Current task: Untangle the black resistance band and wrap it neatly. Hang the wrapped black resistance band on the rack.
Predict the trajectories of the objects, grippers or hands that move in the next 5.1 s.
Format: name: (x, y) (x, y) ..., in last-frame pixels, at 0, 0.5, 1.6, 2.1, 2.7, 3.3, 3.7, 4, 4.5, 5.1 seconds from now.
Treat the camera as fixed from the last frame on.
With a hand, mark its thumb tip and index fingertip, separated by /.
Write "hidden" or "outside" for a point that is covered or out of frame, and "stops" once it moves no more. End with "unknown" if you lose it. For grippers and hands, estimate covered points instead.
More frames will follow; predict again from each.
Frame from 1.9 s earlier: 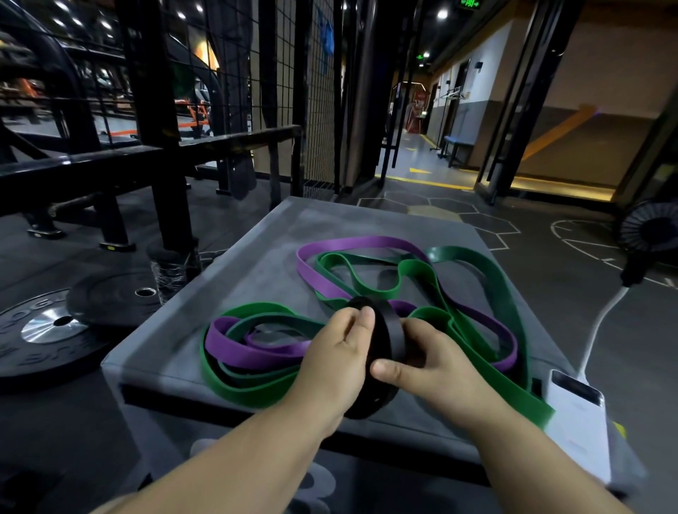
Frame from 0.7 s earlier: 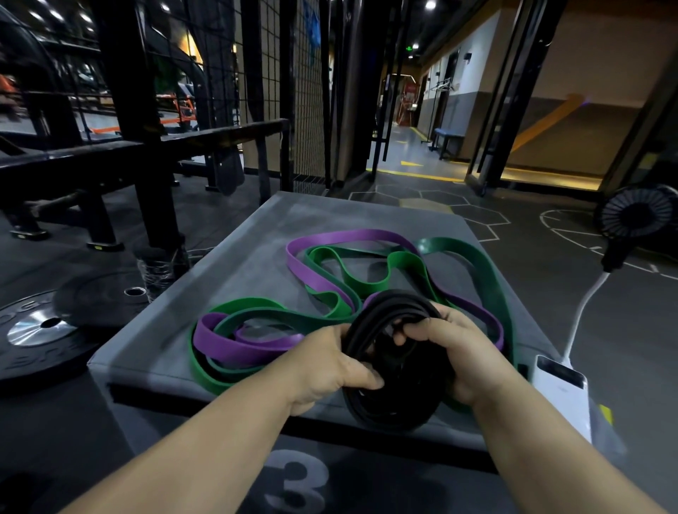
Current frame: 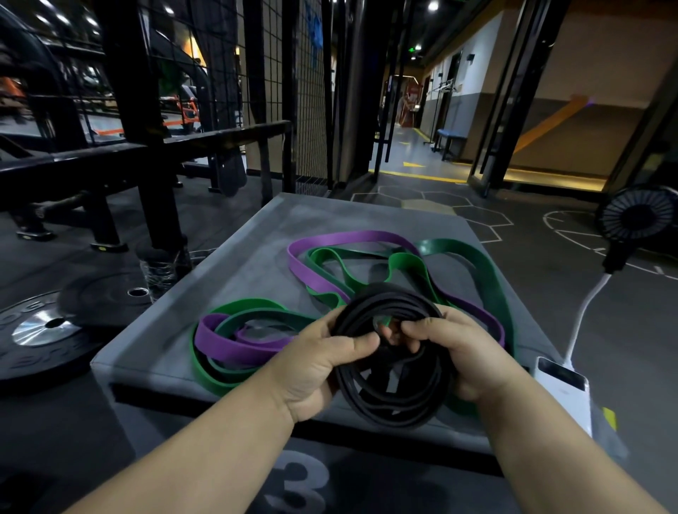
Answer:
black resistance band: (392, 356) (373, 349) (44, 307) outside hidden hidden hidden hidden hidden hidden
left hand: (380, 344)/(390, 329) (361, 326)/(372, 320) outside/(25, 262) unknown
right hand: (398, 335)/(411, 344) (396, 326)/(378, 320) outside unknown

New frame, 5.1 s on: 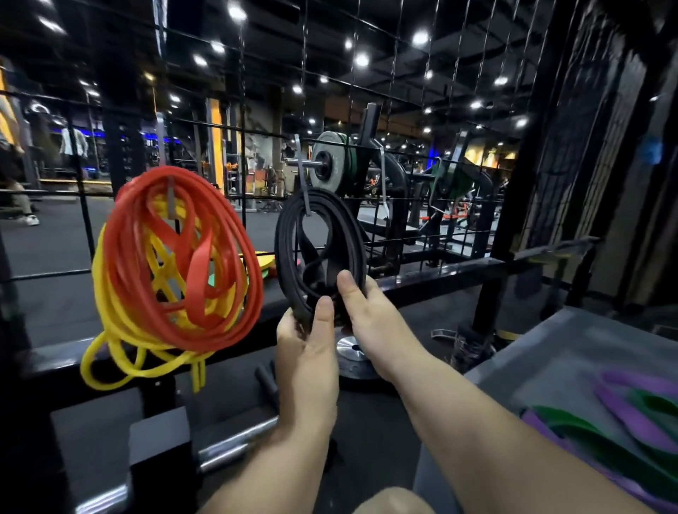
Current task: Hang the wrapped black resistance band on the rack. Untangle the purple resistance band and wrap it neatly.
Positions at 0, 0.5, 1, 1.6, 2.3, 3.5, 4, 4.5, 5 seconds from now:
black resistance band: (320, 259) (301, 250) hidden hidden hidden hidden hidden hidden hidden
purple resistance band: (625, 419) (625, 419) (625, 419) outside outside outside outside outside outside
dark green resistance band: (604, 445) (604, 445) (604, 445) (604, 445) (604, 445) (604, 445) outside outside outside
bright green resistance band: (636, 450) (636, 450) (636, 450) (636, 450) (636, 450) (636, 450) (636, 450) outside outside
left hand: (328, 295)/(331, 289) (430, 332)/(415, 344) (663, 450)/(638, 437) (669, 501)/(646, 436) (576, 428)/(562, 418) (633, 446)/(620, 432) outside/(665, 456) (572, 408)/(571, 403) outside
right hand: (343, 268)/(334, 275) (438, 335)/(434, 340) outside outside outside outside/(661, 495) outside outside outside

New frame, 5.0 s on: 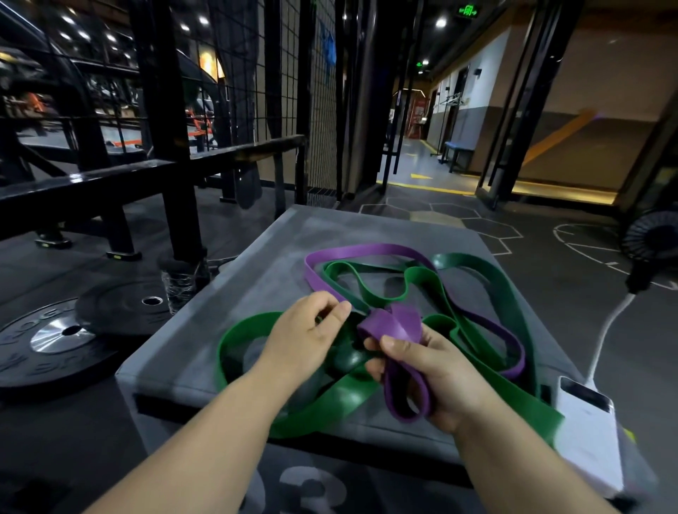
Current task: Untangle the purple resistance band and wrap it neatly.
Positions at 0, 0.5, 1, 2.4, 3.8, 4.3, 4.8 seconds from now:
purple resistance band: (397, 318) (414, 309) (367, 336) (378, 343) (411, 335) (423, 322) (430, 330)
dark green resistance band: (366, 334) (370, 335) (438, 309) stops
left hand: (347, 302)/(340, 317) (358, 313)/(339, 337) (379, 340)/(383, 354) (388, 353)/(384, 341) (374, 282)/(378, 291) (398, 235)/(401, 236) (397, 365)/(404, 364)
right hand: (376, 350)/(371, 340) (414, 328)/(396, 314) (343, 449)/(337, 433) (412, 310)/(359, 349) (367, 367)/(391, 375) (410, 308)/(401, 347) (453, 291)/(388, 320)

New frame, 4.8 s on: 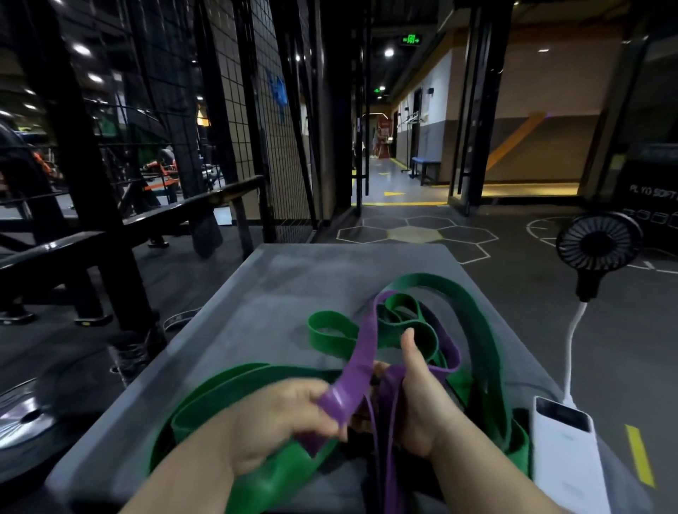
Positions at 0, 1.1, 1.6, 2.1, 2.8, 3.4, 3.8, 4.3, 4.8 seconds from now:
purple resistance band: (376, 382) (370, 400) (375, 402) (355, 407) (342, 427) (334, 440) (371, 410) (381, 427) (373, 437)
left hand: (338, 433)/(347, 429) (368, 310)/(376, 318) (351, 345)/(358, 338) (304, 379)/(319, 371) (306, 399)/(308, 380) (320, 370)/(312, 371) (314, 371)/(306, 347) (321, 387)/(321, 359) (342, 456)/(336, 426)
right hand: (401, 329)/(342, 369) (352, 374)/(339, 403) (435, 329)/(388, 361) (349, 373)/(357, 396) (366, 416)/(361, 414) (304, 466)/(325, 469) (352, 417)/(345, 426) (378, 374)/(346, 341) (380, 360)/(377, 308)

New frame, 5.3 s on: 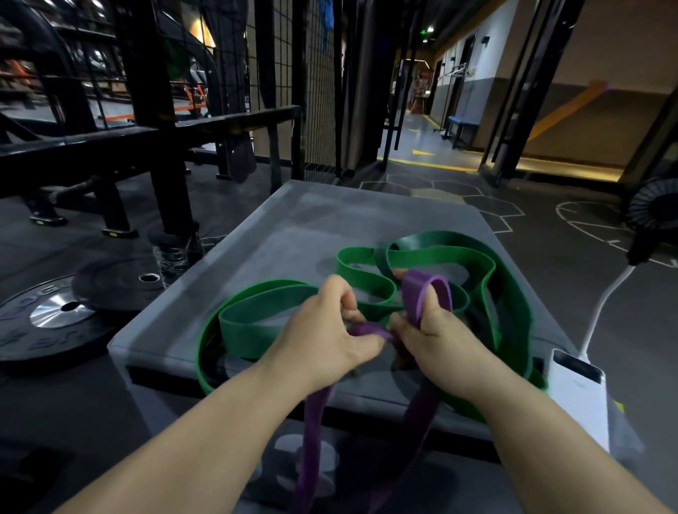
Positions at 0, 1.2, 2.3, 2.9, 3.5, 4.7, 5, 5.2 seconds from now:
purple resistance band: (392, 355) (362, 403) (384, 375) (424, 357) (474, 327) (419, 340) (439, 337) (453, 323)
left hand: (383, 339)/(357, 311) (392, 319)/(367, 307) (392, 305)/(394, 306) (395, 330)/(412, 350) (397, 395)/(395, 385) (400, 368)/(418, 337) (426, 418)/(423, 404) (391, 386)/(388, 372)
right hand: (387, 312)/(388, 271) (410, 304)/(331, 386) (392, 324)/(364, 339) (427, 315)/(408, 282) (517, 237)/(520, 214) (389, 294)/(399, 316) (416, 269)/(421, 283) (466, 254)/(456, 281)

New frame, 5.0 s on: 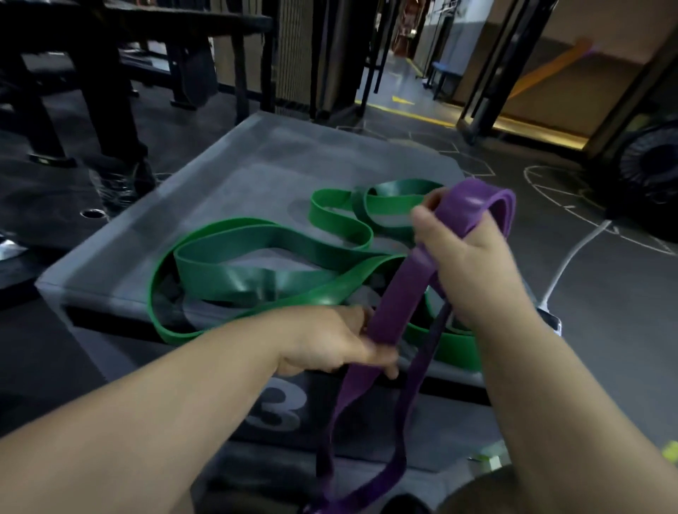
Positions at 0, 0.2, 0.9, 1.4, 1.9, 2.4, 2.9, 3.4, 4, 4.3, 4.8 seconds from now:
purple resistance band: (424, 281) (442, 265) (364, 330) (349, 342) (393, 338) (404, 332) (392, 308) (436, 278) (479, 261) (457, 267) (406, 289)
left hand: (402, 362)/(397, 348) (368, 330)/(364, 316) (329, 243)/(336, 223) (315, 214)/(325, 243) (377, 243)/(400, 276) (401, 321)/(413, 281) (375, 246)/(410, 254) (385, 375)/(385, 329) (369, 327)/(363, 319) (386, 292)/(396, 300) (379, 301)/(402, 289)
right hand: (408, 205)/(412, 221) (476, 181)/(453, 219) (359, 290)/(349, 348) (395, 298)/(365, 336) (417, 251)/(402, 296) (419, 241)/(376, 260) (422, 240)/(356, 202) (479, 188)/(428, 161) (614, 157)/(571, 132) (500, 191)/(517, 153) (410, 225)/(425, 181)

